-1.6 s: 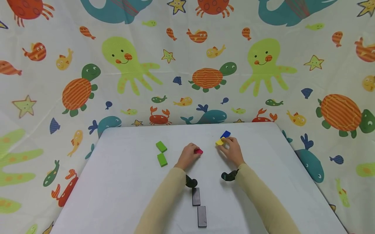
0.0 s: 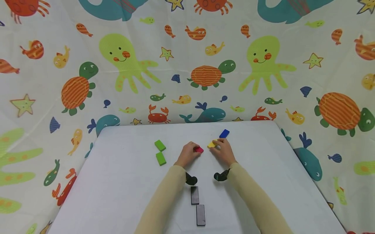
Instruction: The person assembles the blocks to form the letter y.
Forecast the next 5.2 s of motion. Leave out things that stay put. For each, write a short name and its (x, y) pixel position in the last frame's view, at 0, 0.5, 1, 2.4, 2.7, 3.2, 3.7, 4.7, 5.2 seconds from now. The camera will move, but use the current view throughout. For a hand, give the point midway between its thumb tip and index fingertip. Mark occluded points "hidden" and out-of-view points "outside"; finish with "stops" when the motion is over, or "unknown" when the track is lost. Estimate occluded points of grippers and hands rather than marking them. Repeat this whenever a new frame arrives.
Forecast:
right hand: (208, 145) (207, 145) (204, 146) (202, 146) (203, 146) (219, 136) (221, 134) (220, 137) (216, 137)

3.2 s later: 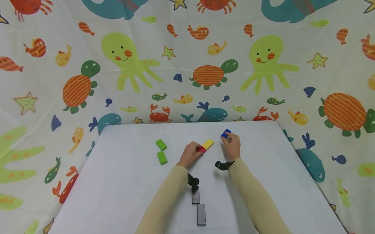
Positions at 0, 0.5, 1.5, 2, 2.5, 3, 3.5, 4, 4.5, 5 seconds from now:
blue block: (226, 134) (226, 134) (224, 136) (221, 136) (218, 137) (215, 137) stops
right hand: (221, 135) (223, 134) (221, 137) (217, 137) (215, 137) (213, 137) stops

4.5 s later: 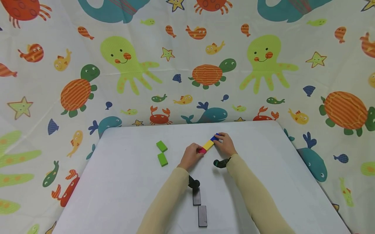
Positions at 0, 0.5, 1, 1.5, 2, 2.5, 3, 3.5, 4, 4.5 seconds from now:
left hand: (200, 152) (200, 152) (200, 152) (200, 152) (197, 152) (196, 152) (195, 152) (173, 143) (161, 148) (161, 148)
right hand: (211, 138) (212, 138) (212, 138) (215, 138) (209, 144) (203, 148) stops

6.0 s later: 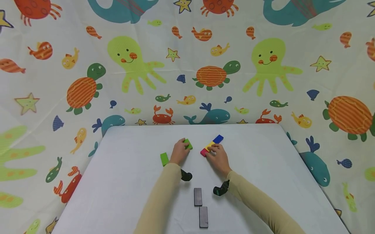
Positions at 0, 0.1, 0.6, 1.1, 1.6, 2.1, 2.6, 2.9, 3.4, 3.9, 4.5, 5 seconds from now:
green block: (188, 144) (188, 143) (192, 144) (194, 144) (198, 145) stops
left hand: (186, 147) (186, 147) (189, 146) (192, 147) (196, 148) (197, 149) (197, 149) (197, 148) (196, 148) (183, 147) (161, 162) (165, 159)

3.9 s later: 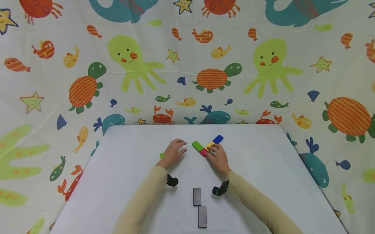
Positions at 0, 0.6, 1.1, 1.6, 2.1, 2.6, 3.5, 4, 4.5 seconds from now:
green block: (162, 155) (165, 158) (167, 155) (172, 150) (177, 145) (179, 138) (183, 138) (185, 138) (190, 138)
left hand: (183, 147) (160, 162) (164, 159) (168, 154) (174, 148) (175, 140) (178, 140) (181, 139) (187, 140)

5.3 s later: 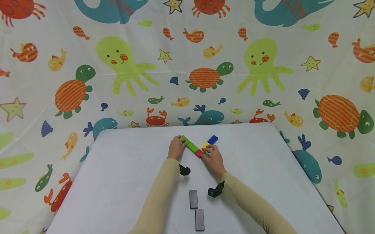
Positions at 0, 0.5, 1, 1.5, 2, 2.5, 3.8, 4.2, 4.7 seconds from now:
gray rectangular block: (193, 199) (193, 199) (193, 199) (193, 199) (193, 199) (193, 199) (190, 181) (190, 169) (190, 166)
left hand: (182, 142) (182, 142) (182, 142) (182, 142) (185, 156) (190, 191) (187, 186) (187, 174) (187, 170)

